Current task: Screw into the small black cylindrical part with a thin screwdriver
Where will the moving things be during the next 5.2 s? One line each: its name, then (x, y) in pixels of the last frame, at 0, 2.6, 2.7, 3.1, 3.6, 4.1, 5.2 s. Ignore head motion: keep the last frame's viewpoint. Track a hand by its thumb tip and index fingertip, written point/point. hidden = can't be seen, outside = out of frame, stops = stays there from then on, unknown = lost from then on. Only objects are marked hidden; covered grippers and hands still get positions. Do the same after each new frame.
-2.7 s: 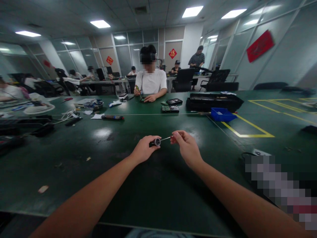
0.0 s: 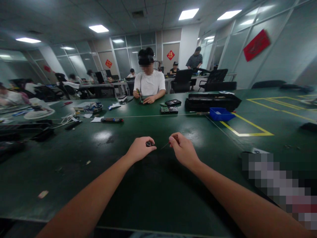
small black cylindrical part: hidden hidden (41, 150) (92, 131) (149, 139) (152, 146) (151, 144)

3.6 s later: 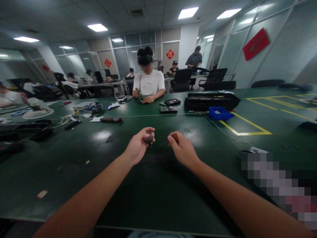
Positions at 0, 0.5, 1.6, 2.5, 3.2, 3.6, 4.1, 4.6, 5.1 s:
small black cylindrical part: (149, 139) (152, 146) stops
left hand: (150, 137)/(153, 131) (155, 149)/(159, 143) (155, 147)/(157, 139) stops
right hand: (169, 137)/(168, 139) (166, 140)/(165, 143) (170, 137)/(168, 136) (166, 138)/(174, 148) (168, 138)/(165, 138) (166, 139)/(165, 136) (166, 140)/(164, 139) (165, 143)/(163, 138) (167, 140)/(165, 142)

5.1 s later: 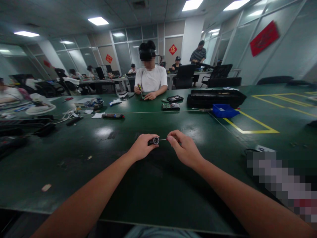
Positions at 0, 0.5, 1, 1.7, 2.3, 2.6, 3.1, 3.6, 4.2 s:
thin screwdriver with red handle: (168, 139) (171, 135) (172, 135) (169, 138) (169, 139) (169, 139) (170, 135) (174, 135) (169, 138)
right hand: (170, 137)/(168, 139) (176, 129)/(173, 131) (177, 128)/(175, 131) (170, 134)/(178, 143) (169, 137)/(167, 139) (169, 138)/(166, 135) (173, 131)/(170, 134) (179, 127)/(176, 132) (171, 134)/(169, 134)

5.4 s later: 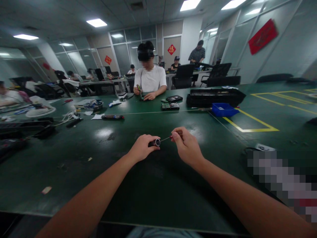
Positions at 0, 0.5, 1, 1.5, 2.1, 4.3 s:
small round end cap: (158, 142) (163, 145) (165, 145) hidden hidden hidden
left hand: (159, 148)/(161, 139) (159, 145)/(160, 137) (159, 139)/(157, 138) (166, 149)/(167, 144) (160, 145)/(159, 144) unknown

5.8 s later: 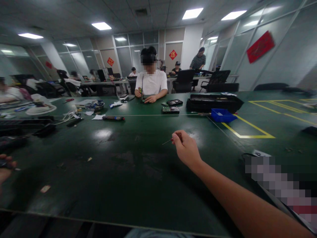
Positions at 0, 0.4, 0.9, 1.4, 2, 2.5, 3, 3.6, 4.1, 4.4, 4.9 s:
small black cylindrical part: hidden hidden hidden (37, 144) (117, 131) (158, 146) (154, 143) stops
right hand: (174, 135)/(172, 137) (175, 134)/(172, 137) (174, 134)/(172, 137) (174, 134)/(172, 137) (175, 134)/(173, 136) (174, 135)/(172, 137) (170, 138)/(169, 139) (174, 136)/(172, 135) (173, 136)/(172, 135) (170, 138)/(174, 144) (171, 141)/(168, 138)

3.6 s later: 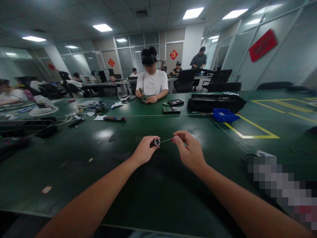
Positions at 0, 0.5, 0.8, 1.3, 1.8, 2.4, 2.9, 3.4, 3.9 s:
right hand: (175, 137)/(173, 135) (175, 137)/(173, 135) (171, 138)/(175, 144) (172, 141)/(169, 138) (173, 139)/(169, 136) (182, 131)/(179, 134) (178, 132)/(176, 134) (173, 135)/(177, 141) (172, 137)/(174, 140)

